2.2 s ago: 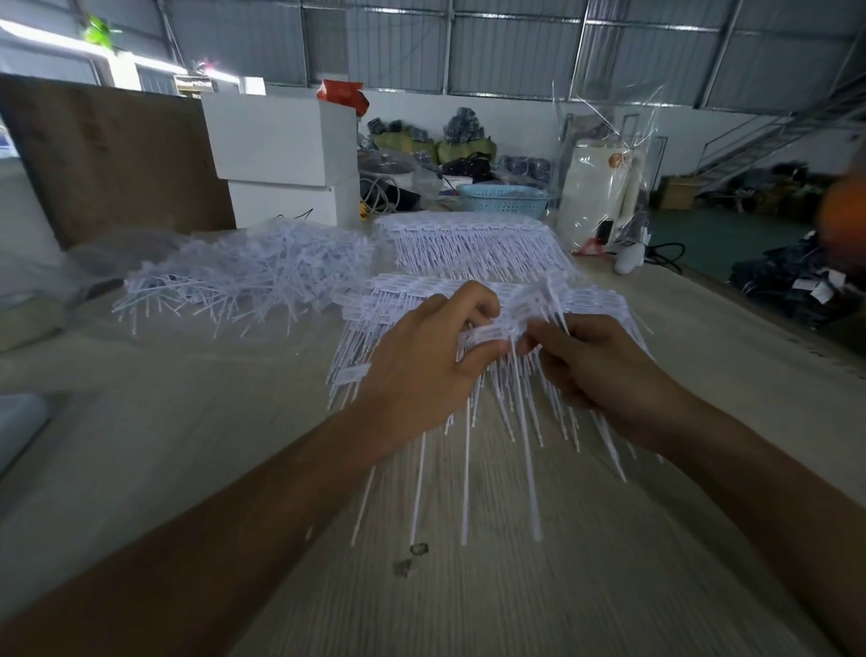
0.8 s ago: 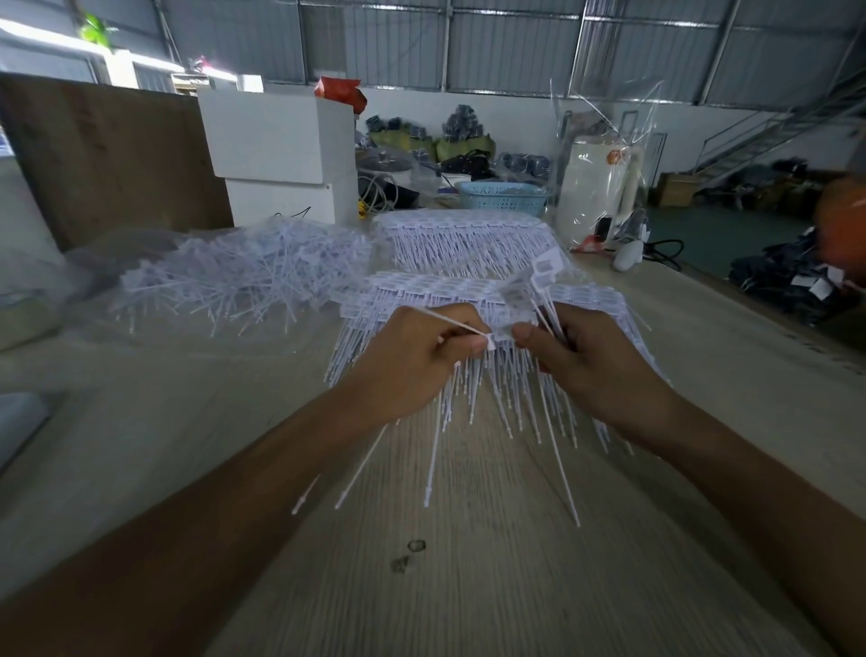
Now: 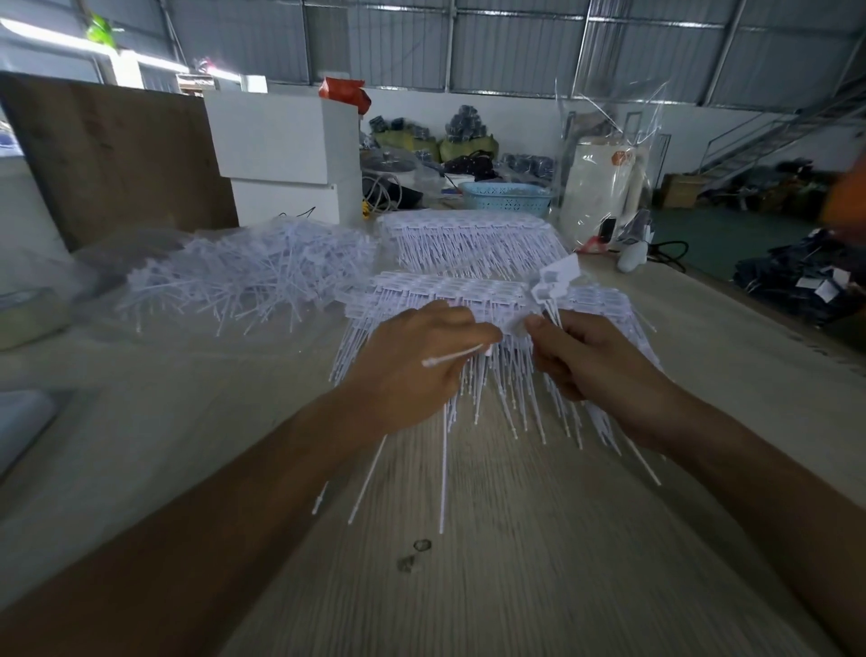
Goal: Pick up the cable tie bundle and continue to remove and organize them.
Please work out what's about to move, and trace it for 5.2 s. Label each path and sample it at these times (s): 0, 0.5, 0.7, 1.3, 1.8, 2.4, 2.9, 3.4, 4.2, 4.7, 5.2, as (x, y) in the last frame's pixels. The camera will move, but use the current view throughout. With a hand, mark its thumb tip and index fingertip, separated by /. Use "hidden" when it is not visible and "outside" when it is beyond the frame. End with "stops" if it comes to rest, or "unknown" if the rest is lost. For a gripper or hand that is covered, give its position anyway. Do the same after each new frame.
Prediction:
strip of white cable ties: (457, 377) (477, 379) (487, 360) (473, 370) (477, 366) (479, 357) (468, 372) (477, 366) (496, 357) (492, 345) (482, 342)
bunch of loose white cable ties: (555, 309) (538, 327) (559, 313) (553, 314) (555, 317) (555, 317) (547, 319) (535, 325) (558, 310) (551, 311) (547, 316)
left hand: (462, 343)/(492, 340) (517, 357)/(508, 337) (502, 341)/(510, 310) (487, 337)/(494, 336) (494, 343)/(507, 311) (487, 328)/(499, 307) (484, 345)/(501, 330) (487, 354)/(492, 331) (493, 350)/(492, 323) (486, 331)/(492, 340) (492, 339)/(504, 326)
right hand: (527, 315)/(554, 353) (508, 325)/(554, 370) (530, 310)/(528, 349) (523, 324)/(519, 357) (520, 327)/(528, 355) (521, 327)/(522, 360) (527, 327)/(543, 363) (521, 333)/(524, 365) (527, 318)/(518, 350) (527, 323)/(524, 355) (517, 322)/(520, 355)

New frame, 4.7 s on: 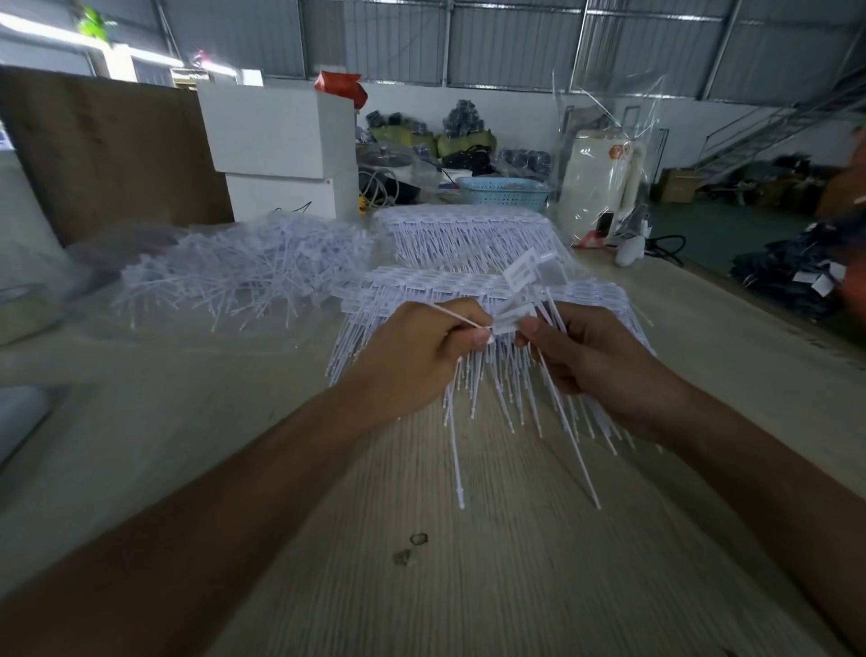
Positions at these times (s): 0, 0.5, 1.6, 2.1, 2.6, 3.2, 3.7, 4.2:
strip of white cable ties: (487, 339) (477, 336) (484, 344) (493, 332) (494, 324) (490, 318) (481, 326) hidden
bunch of loose white cable ties: (547, 305) (542, 309) (526, 317) (552, 304) (551, 305) (548, 303) (542, 307) (524, 325)
left hand: (482, 325)/(488, 334) (488, 333)/(499, 320) (513, 357)/(484, 310) (482, 325)/(482, 307) (477, 319)/(485, 346) (473, 311)/(480, 339) (476, 327)/(484, 320) (487, 289)/(498, 297)
right hand: (523, 316)/(520, 349) (512, 316)/(515, 348) (496, 325)/(517, 367) (521, 310)/(523, 336) (523, 311)/(528, 339) (523, 304)/(539, 345) (521, 307)/(527, 346) (504, 319)/(526, 362)

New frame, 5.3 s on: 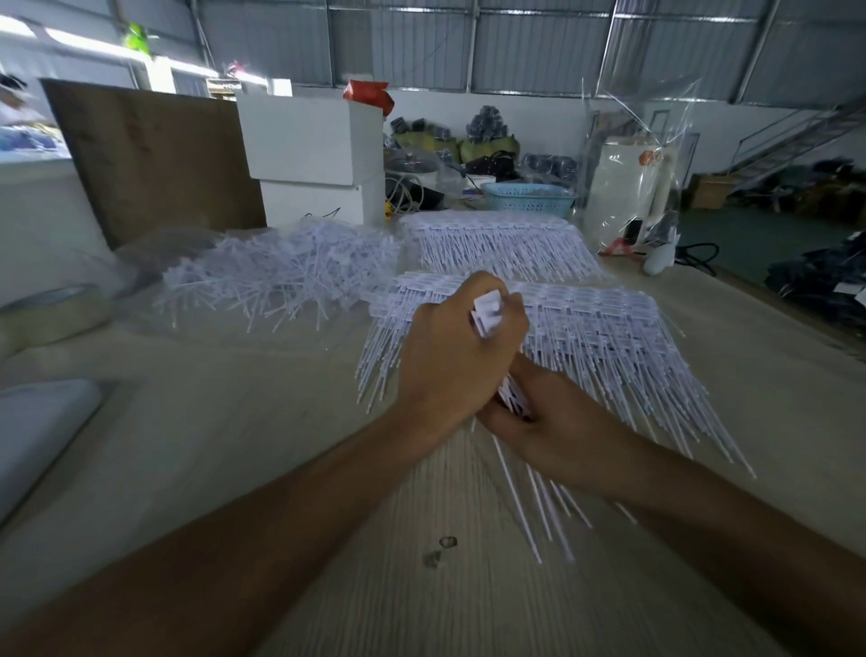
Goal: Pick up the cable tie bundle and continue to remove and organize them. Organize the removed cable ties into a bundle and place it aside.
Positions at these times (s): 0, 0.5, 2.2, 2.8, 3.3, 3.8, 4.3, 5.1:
bunch of loose white cable ties: (509, 386) (497, 337) (278, 309) hidden hidden hidden hidden hidden
clear plastic bag of cable ties: (277, 272) (277, 272) (238, 248) (235, 251) (231, 254) (277, 266) stops
strip of white cable ties: hidden hidden hidden hidden hidden (527, 305) (527, 304) (527, 277)
left hand: (512, 296)/(502, 321) (447, 267)/(431, 222) (172, 200)/(183, 182) unknown
right hand: (473, 394)/(462, 385) (507, 366)/(490, 392) (255, 290)/(243, 285) unknown

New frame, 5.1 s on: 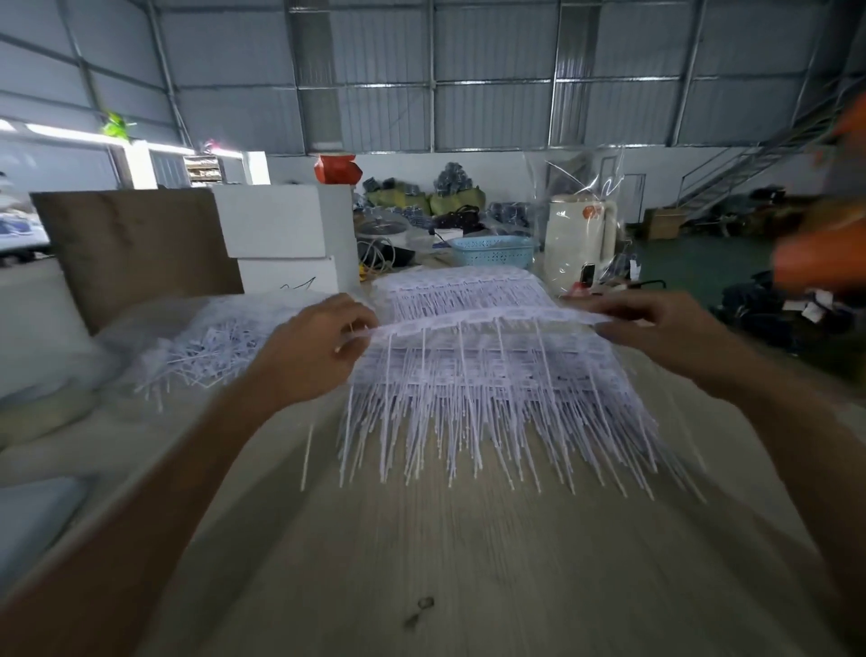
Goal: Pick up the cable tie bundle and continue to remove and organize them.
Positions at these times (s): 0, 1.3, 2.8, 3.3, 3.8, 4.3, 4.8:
strip of white cable ties: (480, 339) (397, 445) (393, 454) (387, 453) stops
left hand: (361, 338)/(373, 330) (511, 412)/(509, 386) (524, 412)/(520, 403) (521, 409)/(512, 392) (498, 398)/(496, 396) (488, 397)/(493, 418) (507, 408)/(506, 397)
right hand: (598, 325)/(582, 308) (539, 391)/(538, 403) (558, 382)/(534, 399) (509, 394)/(546, 426) (523, 381)/(535, 416) (525, 389)/(523, 405) (525, 395)/(526, 350)

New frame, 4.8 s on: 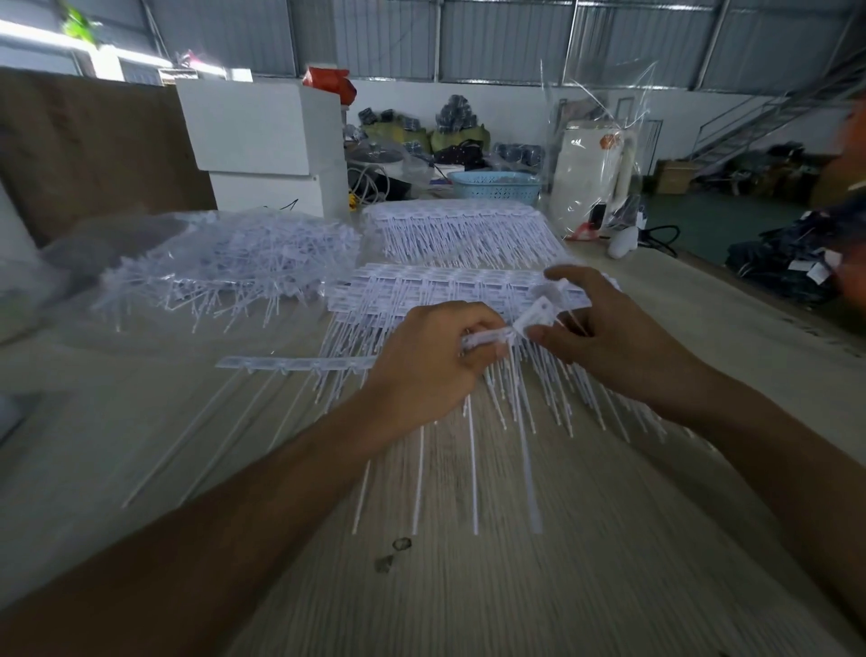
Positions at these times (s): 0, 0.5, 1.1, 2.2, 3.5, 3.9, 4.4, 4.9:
strip of white cable ties: (372, 379) (382, 380) (384, 369) (382, 376) (396, 359) (395, 367) stops
bunch of loose white cable ties: (548, 309) (580, 289) (560, 294) (551, 303) (569, 284) (554, 296) stops
left hand: (506, 341)/(507, 329) (518, 348)/(525, 330) (486, 339)/(501, 297) (498, 316)/(517, 312) (499, 330)/(506, 289) (486, 315)/(498, 313) (486, 307)/(499, 290) (478, 321)/(499, 300)
right hand: (529, 328)/(532, 278) (566, 289)/(550, 323) (542, 284)/(538, 334) (531, 310)/(557, 346) (537, 287)/(542, 327) (524, 304)/(547, 342) (526, 309)/(530, 337) (528, 307)/(532, 346)

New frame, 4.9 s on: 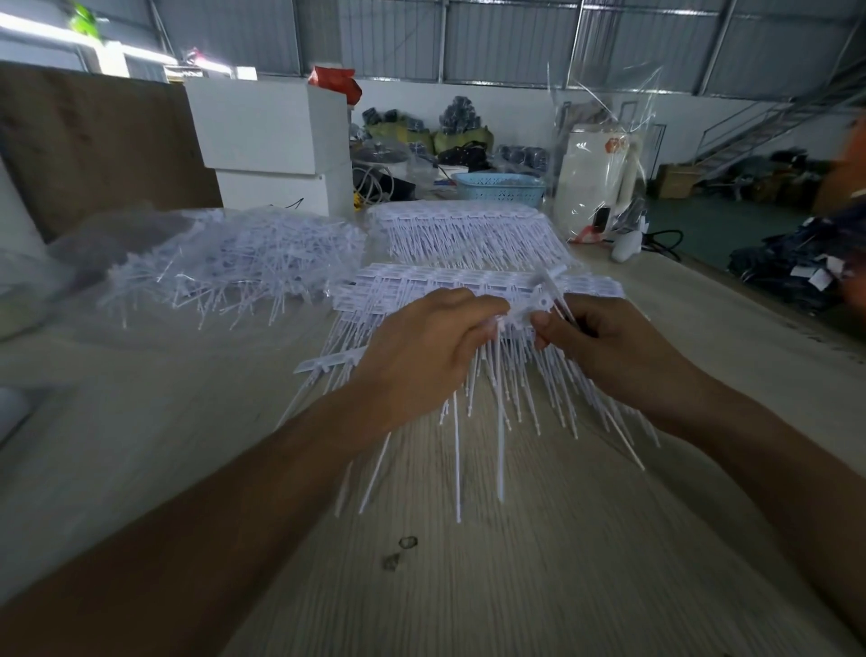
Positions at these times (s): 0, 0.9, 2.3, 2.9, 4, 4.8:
strip of white cable ties: (403, 368) (415, 369) (431, 353) (431, 358) (422, 369) (449, 366)
bunch of loose white cable ties: (559, 301) (551, 295) (557, 305) (555, 311) (550, 308) (536, 313)
left hand: (485, 323)/(506, 302) (529, 347)/(507, 305) (495, 333)/(498, 314) (502, 329)/(509, 315) (505, 342)/(504, 316) (499, 346)/(514, 311)
right hand: (536, 309)/(539, 349) (524, 296)/(548, 353) (526, 319)/(539, 351) (526, 318)/(544, 354) (536, 305)/(519, 341) (520, 324)/(530, 361)

